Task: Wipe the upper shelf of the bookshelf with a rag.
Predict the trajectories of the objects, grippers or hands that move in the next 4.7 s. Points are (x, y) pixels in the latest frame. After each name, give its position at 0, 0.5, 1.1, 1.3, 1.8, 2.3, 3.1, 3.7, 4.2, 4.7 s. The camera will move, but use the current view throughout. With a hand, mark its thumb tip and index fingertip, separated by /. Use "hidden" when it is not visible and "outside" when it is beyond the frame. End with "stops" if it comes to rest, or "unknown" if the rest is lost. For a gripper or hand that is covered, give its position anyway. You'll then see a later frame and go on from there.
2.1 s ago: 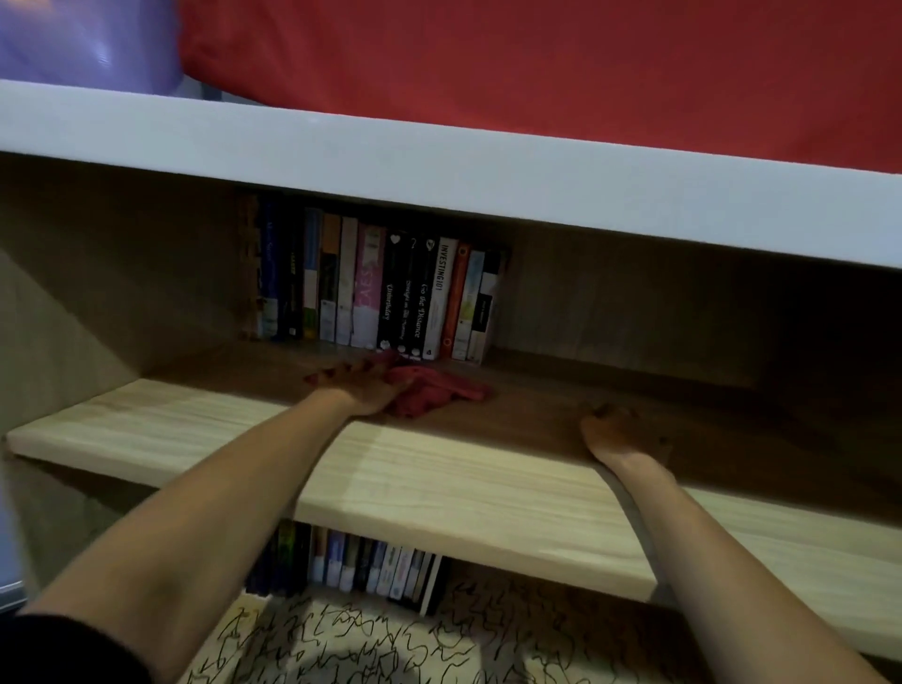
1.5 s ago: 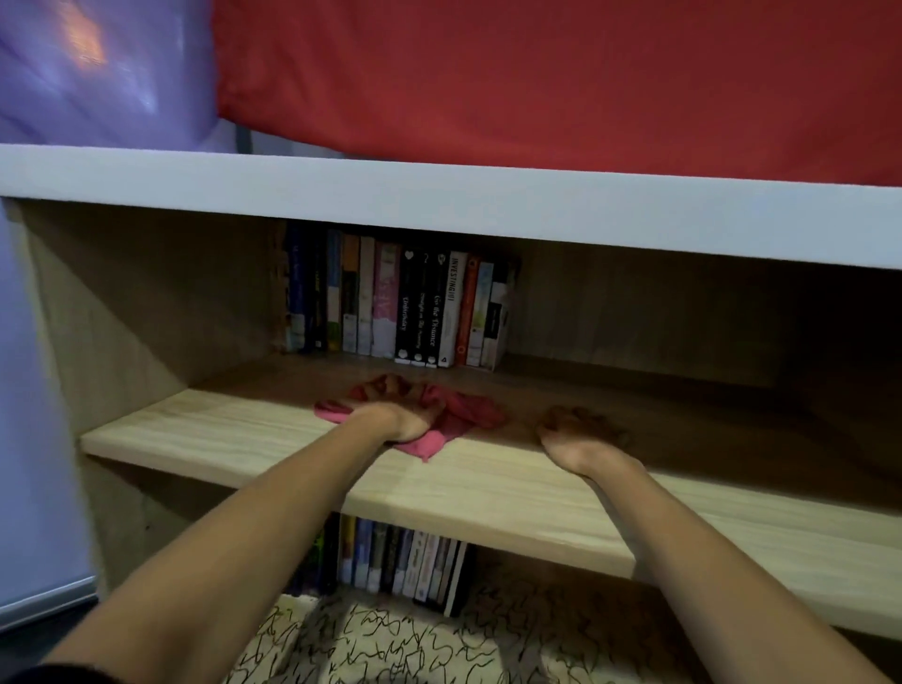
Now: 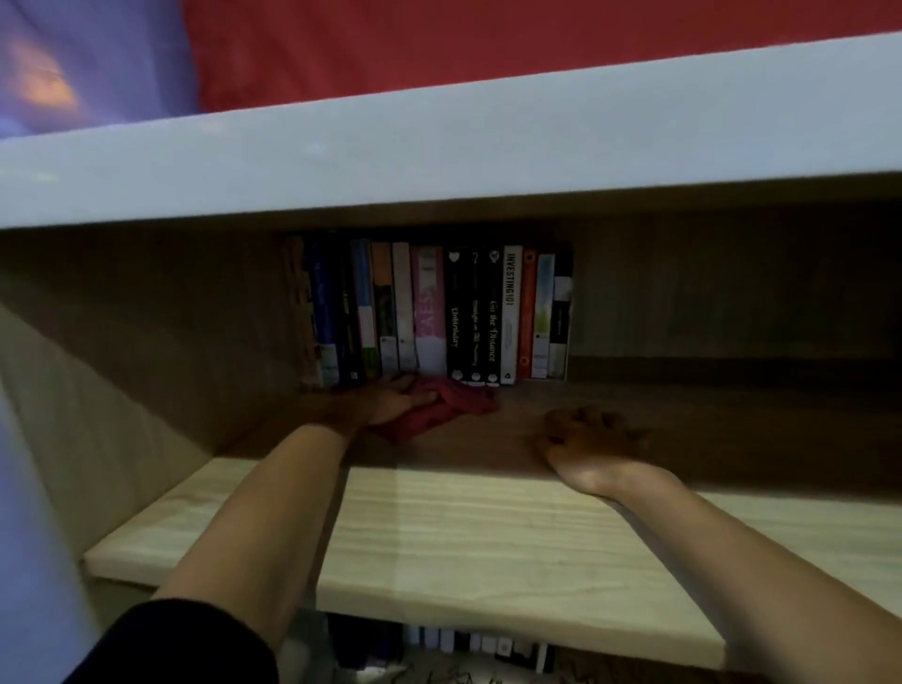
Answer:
pink rag: (420, 403) (340, 413) (336, 464) (347, 420) (351, 404) (300, 444) (396, 514) (494, 550) (587, 503) (605, 421)
left hand: (437, 389)/(415, 372) (351, 395)/(334, 382) (363, 454)/(322, 427) (361, 413)/(341, 395) (362, 400)/(336, 382) (319, 435)/(276, 428) (425, 499)/(369, 456) (534, 535)/(475, 466) (635, 491)/(580, 437) (646, 423)/(589, 388)
right hand: (533, 429)/(542, 412) (539, 432)/(548, 418) (541, 435)/(548, 422) (532, 433)/(543, 412) (533, 433)/(545, 413) (534, 430)/(547, 412) (563, 453)/(556, 436) (649, 463)/(636, 435) (670, 433)/(660, 438) (693, 429)/(691, 414)

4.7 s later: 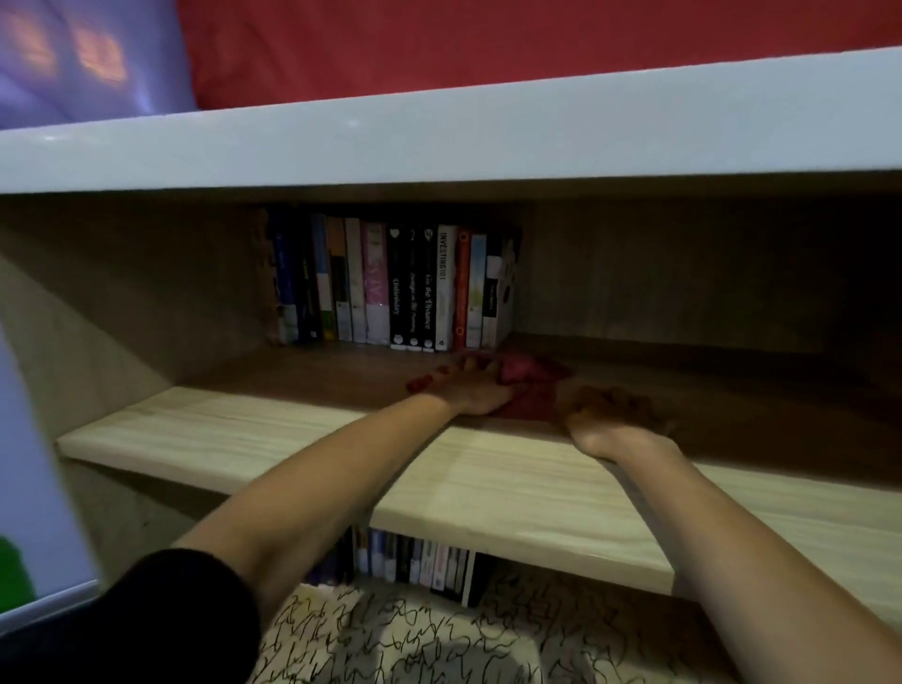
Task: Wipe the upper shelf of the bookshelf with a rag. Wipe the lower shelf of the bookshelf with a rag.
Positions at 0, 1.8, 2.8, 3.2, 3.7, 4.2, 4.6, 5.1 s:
pink rag: (505, 385) (265, 379) (437, 487) (666, 458) (698, 513) (580, 488) (603, 656) outside
left hand: (531, 387)/(501, 356) (262, 373)/(234, 362) (433, 398)/(423, 373) (376, 423)/(368, 401) (371, 426)/(367, 401) (375, 430)/(368, 401) (355, 443)/(360, 419) outside/(426, 589)
right hand: (568, 395)/(583, 385) (513, 391)/(517, 384) (453, 380)/(463, 369) (609, 416)/(635, 435) (596, 458)/(611, 445) (474, 455)/(504, 434) (543, 668)/(516, 613) outside

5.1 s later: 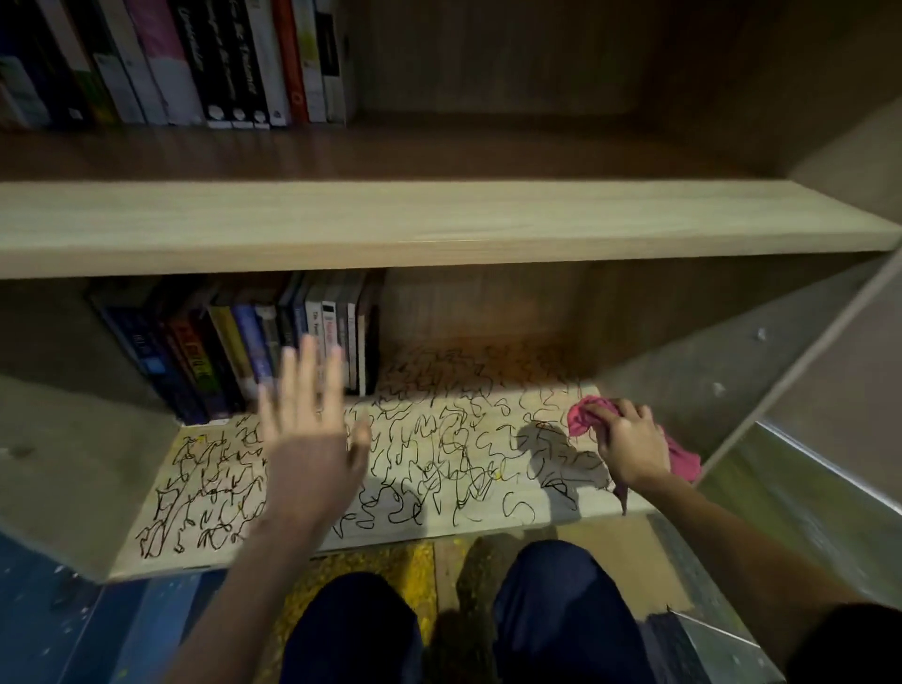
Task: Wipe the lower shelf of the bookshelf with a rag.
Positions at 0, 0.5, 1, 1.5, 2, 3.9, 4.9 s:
pink rag: (629, 440) (646, 455) (616, 464) (558, 454) (521, 451) (421, 356) (458, 451)
left hand: (362, 406)/(329, 339) (452, 463)/(437, 419) (482, 494)/(440, 459) (488, 512)/(439, 459) (491, 513)/(439, 460) (453, 467)/(425, 450) (442, 469)/(408, 443)
right hand: (599, 426)/(587, 399) (621, 434)/(623, 420) (589, 456)/(605, 438) (568, 452)/(557, 427) (526, 452)/(510, 425) (420, 362)/(421, 343) (475, 443)/(449, 434)

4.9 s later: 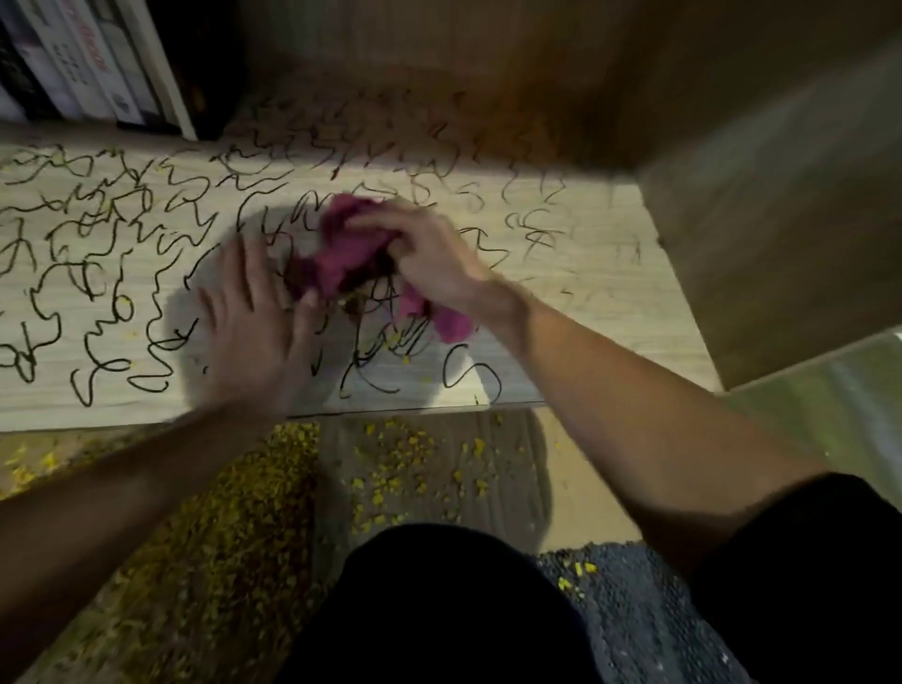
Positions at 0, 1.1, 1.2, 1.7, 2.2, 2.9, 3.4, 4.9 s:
pink rag: (369, 261) (415, 269) (344, 299) (490, 300) (390, 303) (595, 313) (244, 314) (38, 167)
left hand: (318, 288)/(254, 228) (193, 369)/(120, 306) (192, 368)/(118, 308) (180, 373)/(110, 306) (181, 374)/(108, 304) (185, 371)/(115, 308) (26, 342)/outside outside
right hand: (405, 248)/(355, 224) (398, 300)/(392, 233) (328, 332)/(310, 263) (479, 330)/(480, 283) (411, 299)/(362, 236) (549, 326)/(583, 287) (278, 291)/(240, 256) (19, 186)/outside

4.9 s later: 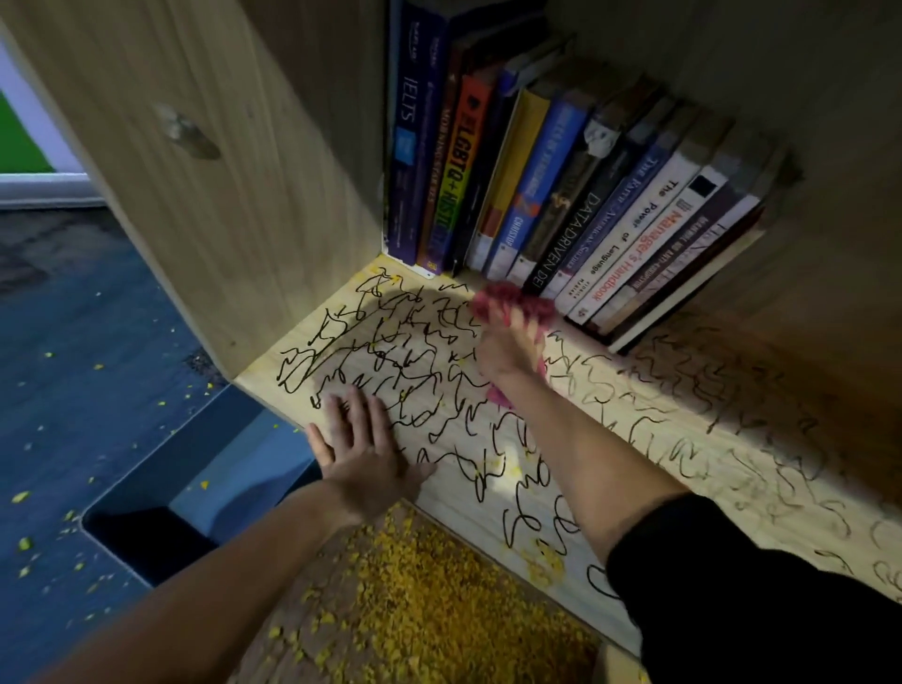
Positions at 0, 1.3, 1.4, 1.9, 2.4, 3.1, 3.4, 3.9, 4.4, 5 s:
pink rag: (512, 331) (652, 506) (609, 513) (594, 513) (515, 398) (509, 403) (492, 344) (396, 278) (403, 315) (392, 288)
left hand: (437, 454)/(371, 391) (441, 458)/(373, 395) (441, 458)/(372, 395) (441, 460)/(373, 395) (442, 460)/(372, 393) (549, 412)/(544, 356) (510, 349)/(503, 304) (415, 274)/(406, 230) (404, 307)/(404, 271) (429, 292)/(399, 259)
right hand: (496, 338)/(488, 288) (652, 532)/(648, 476) (609, 565)/(601, 488) (587, 537)/(592, 471) (504, 379)/(492, 340) (558, 423)/(577, 400) (554, 420)/(573, 399) (552, 419)/(570, 397) (543, 421)/(570, 397) (543, 421)/(574, 397)

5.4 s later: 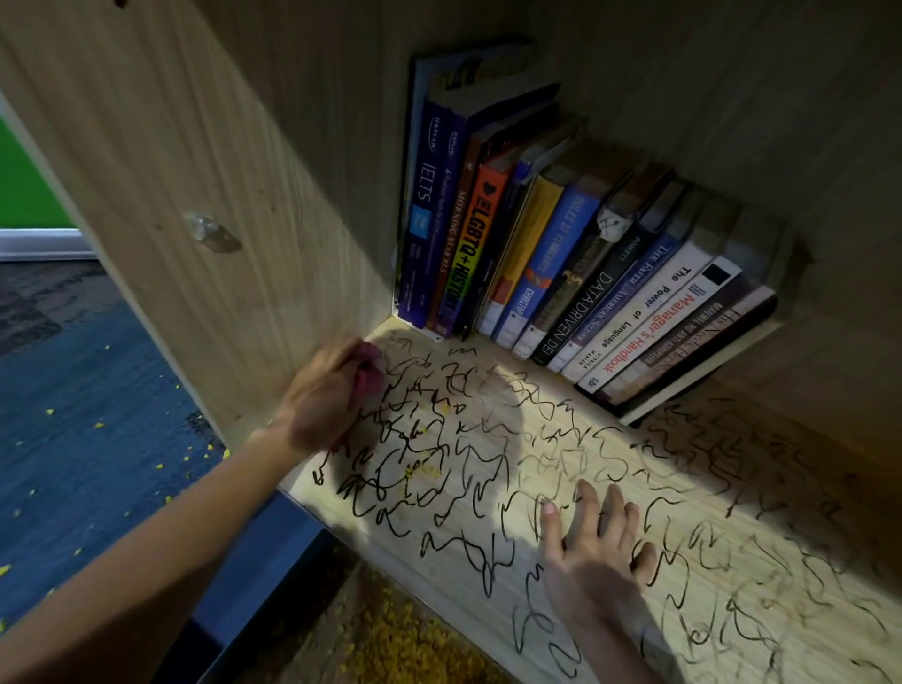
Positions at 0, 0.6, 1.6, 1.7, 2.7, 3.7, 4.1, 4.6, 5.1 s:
pink rag: (355, 379) (326, 414) (410, 470) (365, 401) (458, 520) (420, 438) (480, 580) (394, 347) (439, 371)
left hand: (371, 369)/(381, 354) (333, 423)/(334, 397) (425, 449)/(439, 433) (390, 374)/(405, 357) (498, 518)/(503, 517) (455, 443)/(465, 423) (508, 629)/(528, 591) (442, 355)/(409, 321) (466, 379)/(456, 333)
right hand: (554, 501)/(586, 471) (555, 499)/(586, 475) (552, 501)/(585, 476) (553, 508)/(585, 476) (550, 502)/(584, 474) (552, 502)/(583, 481) (579, 508)/(583, 479) (567, 500)/(583, 468) (575, 498)/(590, 467)

